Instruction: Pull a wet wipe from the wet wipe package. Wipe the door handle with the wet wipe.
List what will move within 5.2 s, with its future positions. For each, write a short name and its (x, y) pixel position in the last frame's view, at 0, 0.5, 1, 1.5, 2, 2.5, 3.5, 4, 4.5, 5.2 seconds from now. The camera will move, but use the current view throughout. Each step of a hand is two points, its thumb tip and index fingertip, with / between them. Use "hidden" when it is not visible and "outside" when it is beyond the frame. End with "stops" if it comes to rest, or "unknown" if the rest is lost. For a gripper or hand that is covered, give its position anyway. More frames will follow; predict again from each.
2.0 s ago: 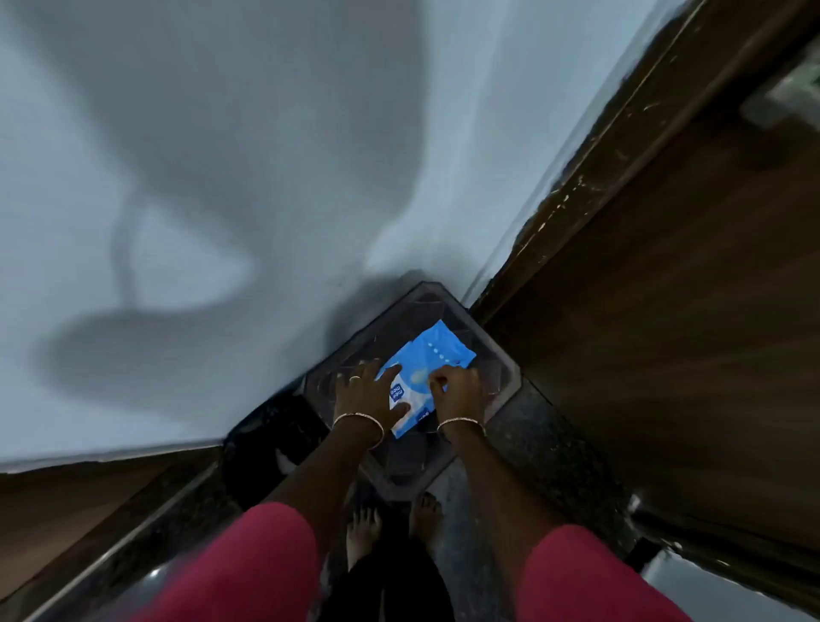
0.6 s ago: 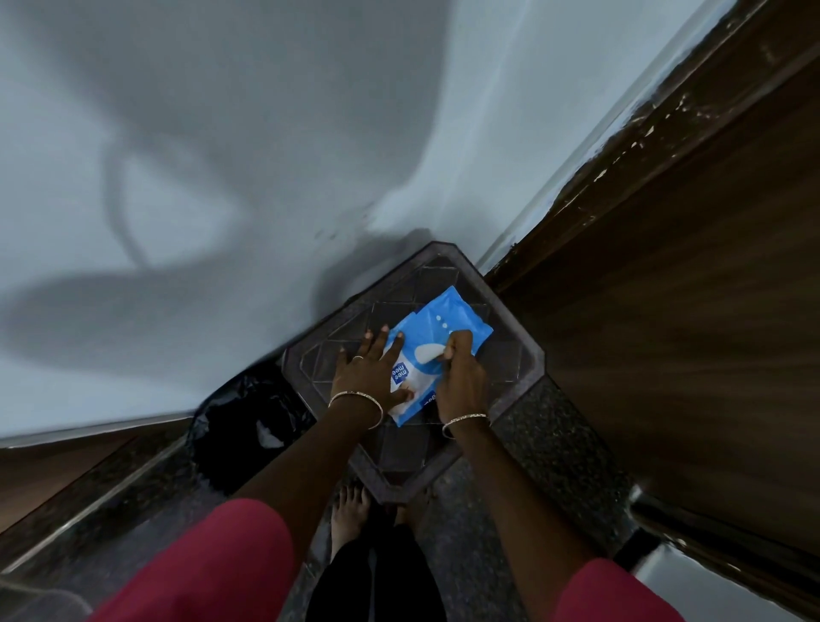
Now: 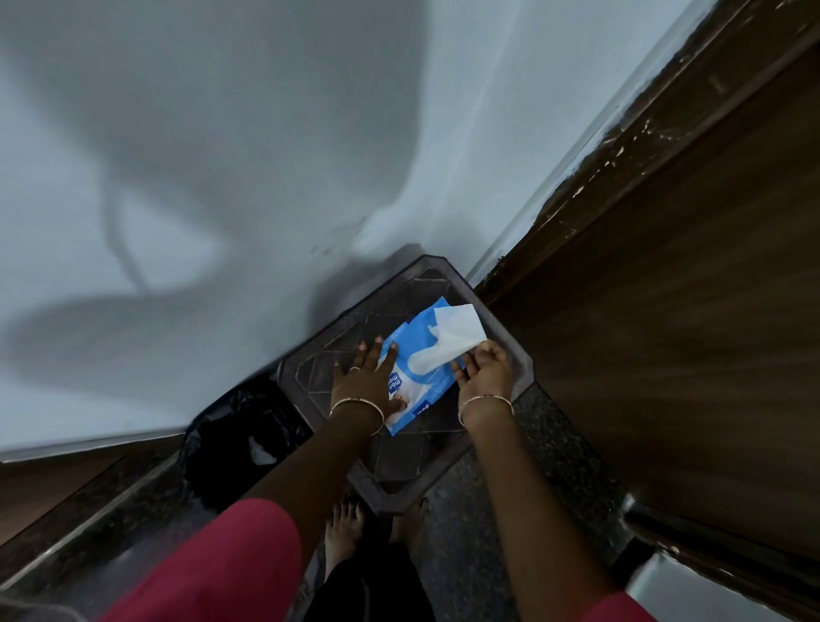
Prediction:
white wet wipe: (451, 336) (490, 340) (523, 327) hidden outside outside outside outside outside outside
left hand: (405, 400)/(392, 340) (403, 402)/(392, 341) (483, 301)/(487, 321) unknown
right hand: (473, 349)/(476, 340) (508, 334)/(511, 319) (555, 328)/(569, 313) unknown

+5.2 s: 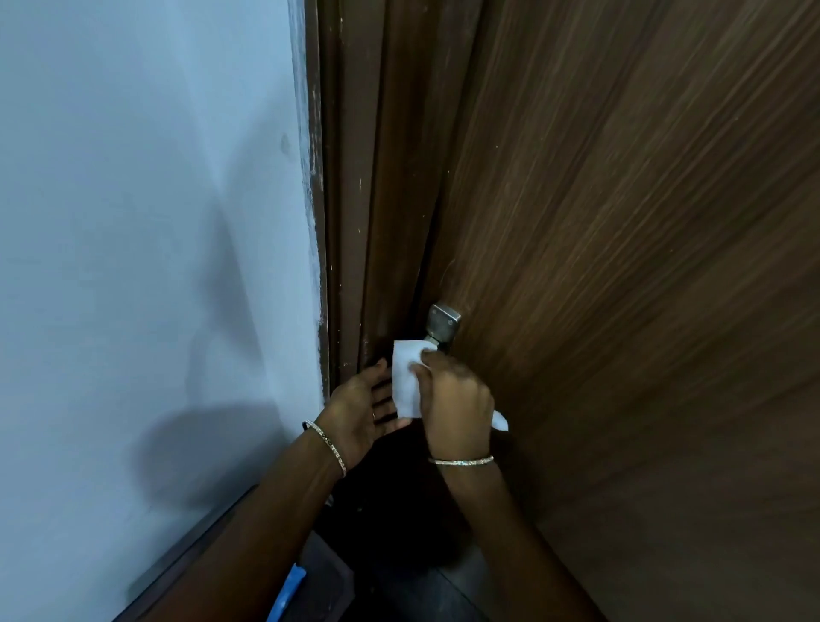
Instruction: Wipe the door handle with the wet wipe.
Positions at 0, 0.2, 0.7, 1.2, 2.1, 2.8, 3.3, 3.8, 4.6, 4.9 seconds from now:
white wet wipe: (409, 376) (440, 402) (451, 398) (451, 380) (417, 337) (438, 349) (435, 363) (432, 315) (436, 288) (448, 298)
left hand: (389, 359)/(410, 370) (393, 359)/(413, 368) (401, 360)/(417, 368) (418, 371)/(426, 368) (411, 372)/(413, 356) (430, 363)/(421, 371) (409, 349)/(421, 349) (444, 364)/(406, 372) (427, 388)/(443, 375) (425, 393)/(434, 377)
right hand: (416, 371)/(425, 364) (450, 390)/(453, 377) (444, 368)/(439, 372) (461, 378)/(458, 369) (427, 361)/(421, 328) (465, 334)/(458, 322) (440, 360)/(436, 340) (448, 344)/(438, 323) (438, 342)/(435, 299) (449, 349)/(443, 306)

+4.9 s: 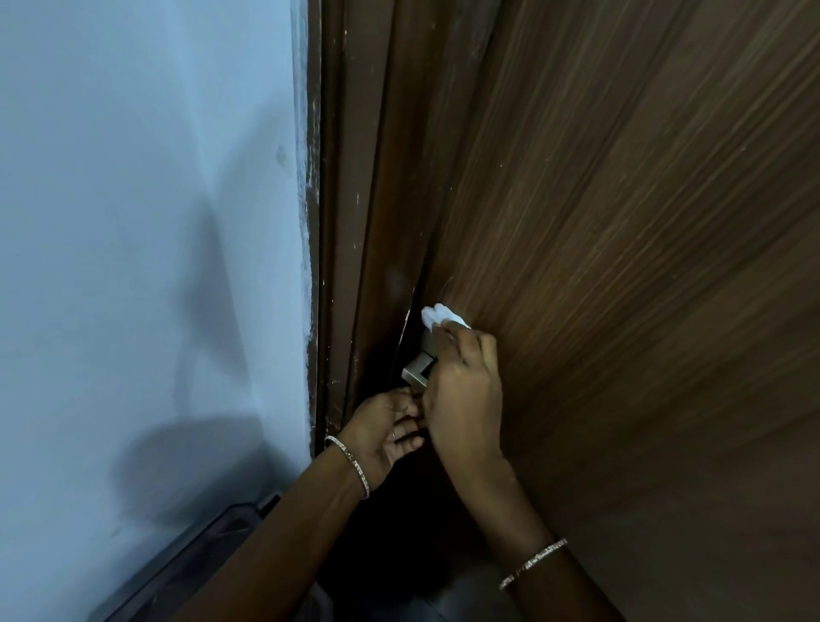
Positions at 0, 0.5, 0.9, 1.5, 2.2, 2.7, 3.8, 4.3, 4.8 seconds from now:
white wet wipe: (442, 317) (424, 313) (438, 319) (435, 319) (439, 326) (422, 347) (437, 372) (422, 374) (437, 393)
left hand: (416, 415)/(426, 398) (413, 422)/(424, 404) (413, 429)/(432, 403) (413, 436)/(430, 403) (412, 435)/(430, 395) (407, 441)/(433, 399) (406, 443)/(428, 398) (402, 434)/(423, 396) (384, 396)/(396, 396)
right hand: (442, 370)/(437, 325) (425, 362)/(421, 318) (441, 368)/(434, 328) (437, 365)/(429, 327) (441, 363)/(437, 336) (428, 395)/(407, 365) (461, 393)/(440, 373) (430, 392)/(422, 369) (436, 414)/(447, 393)

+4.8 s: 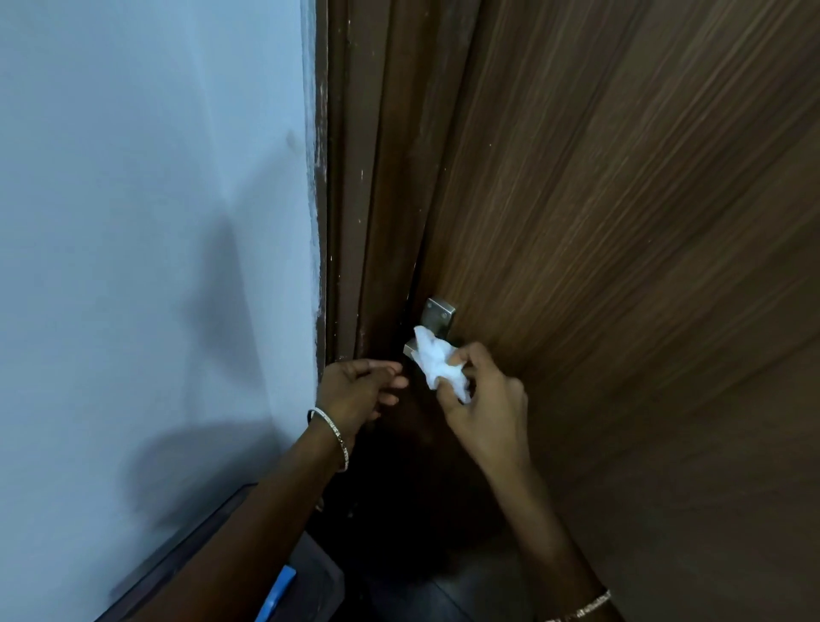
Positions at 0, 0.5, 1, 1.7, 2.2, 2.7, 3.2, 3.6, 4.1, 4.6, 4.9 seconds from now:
white wet wipe: (438, 362) (432, 355) (417, 348) (434, 387) (422, 365) (440, 356) (448, 358) (444, 355) (448, 349) (446, 361) (445, 363)
left hand: (389, 367)/(400, 367) (390, 369)/(398, 356) (396, 360)/(414, 333) (392, 355)/(415, 331) (407, 352)/(417, 336) (401, 359)/(417, 330) (397, 364)/(416, 332) (396, 368)/(417, 330) (396, 366)/(415, 330) (398, 367)/(414, 328) (392, 377)/(412, 329)
right hand: (437, 381)/(447, 362) (434, 373)/(448, 370) (419, 354)/(428, 336) (434, 386)/(420, 374) (415, 371)/(412, 365) (421, 366)/(421, 362) (449, 375)/(445, 365) (451, 389)/(439, 359) (465, 370)/(457, 338) (469, 392)/(450, 350) (463, 400)/(445, 355)

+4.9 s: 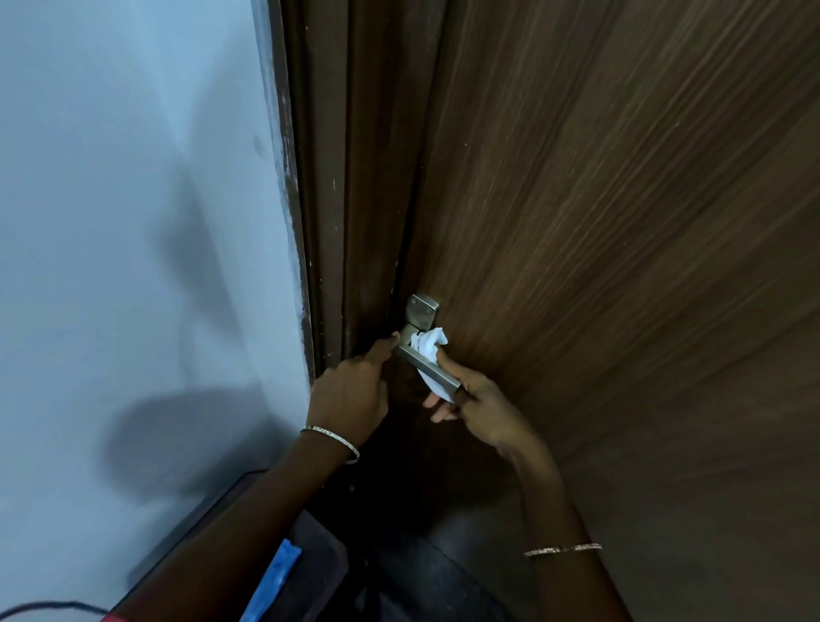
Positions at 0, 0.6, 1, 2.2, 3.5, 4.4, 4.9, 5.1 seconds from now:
white wet wipe: (432, 355) (435, 358) (446, 384) (444, 387) (406, 340) (408, 340) (407, 344) (400, 348)
left hand: (380, 374)/(397, 326) (382, 379)/(395, 325) (373, 378)/(397, 329) (389, 369)/(396, 369) (386, 336)/(399, 346) (395, 322)/(409, 338) (389, 327)/(413, 353) (384, 330)/(402, 347)
right hand: (451, 390)/(431, 347) (441, 389)/(431, 357) (469, 395)/(451, 378) (451, 403)/(452, 369) (441, 382)/(442, 362) stops

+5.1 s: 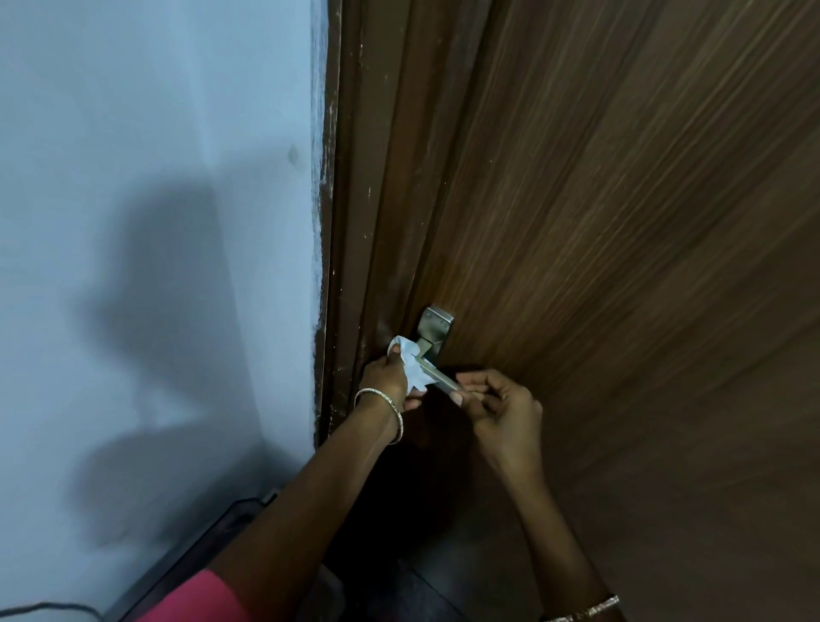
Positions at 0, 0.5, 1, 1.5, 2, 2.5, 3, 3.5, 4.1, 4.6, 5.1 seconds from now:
white wet wipe: (411, 363) (408, 359) (420, 336) (409, 342) (411, 351) (423, 346) (436, 299) (417, 335) (406, 367) (411, 345) (404, 348)
left hand: (396, 344)/(413, 362) (403, 357)/(410, 346) (412, 326)/(409, 321) (404, 345)/(411, 355) (401, 350)/(404, 351) (414, 346)/(413, 342) (429, 318)/(426, 297) (409, 346)/(413, 333) (405, 388)/(414, 367) (424, 387)/(418, 346) (443, 392)/(425, 367)
right hand: (457, 395)/(456, 380) (458, 396)/(458, 380) (460, 401)/(453, 389) (457, 405)/(451, 394) stops

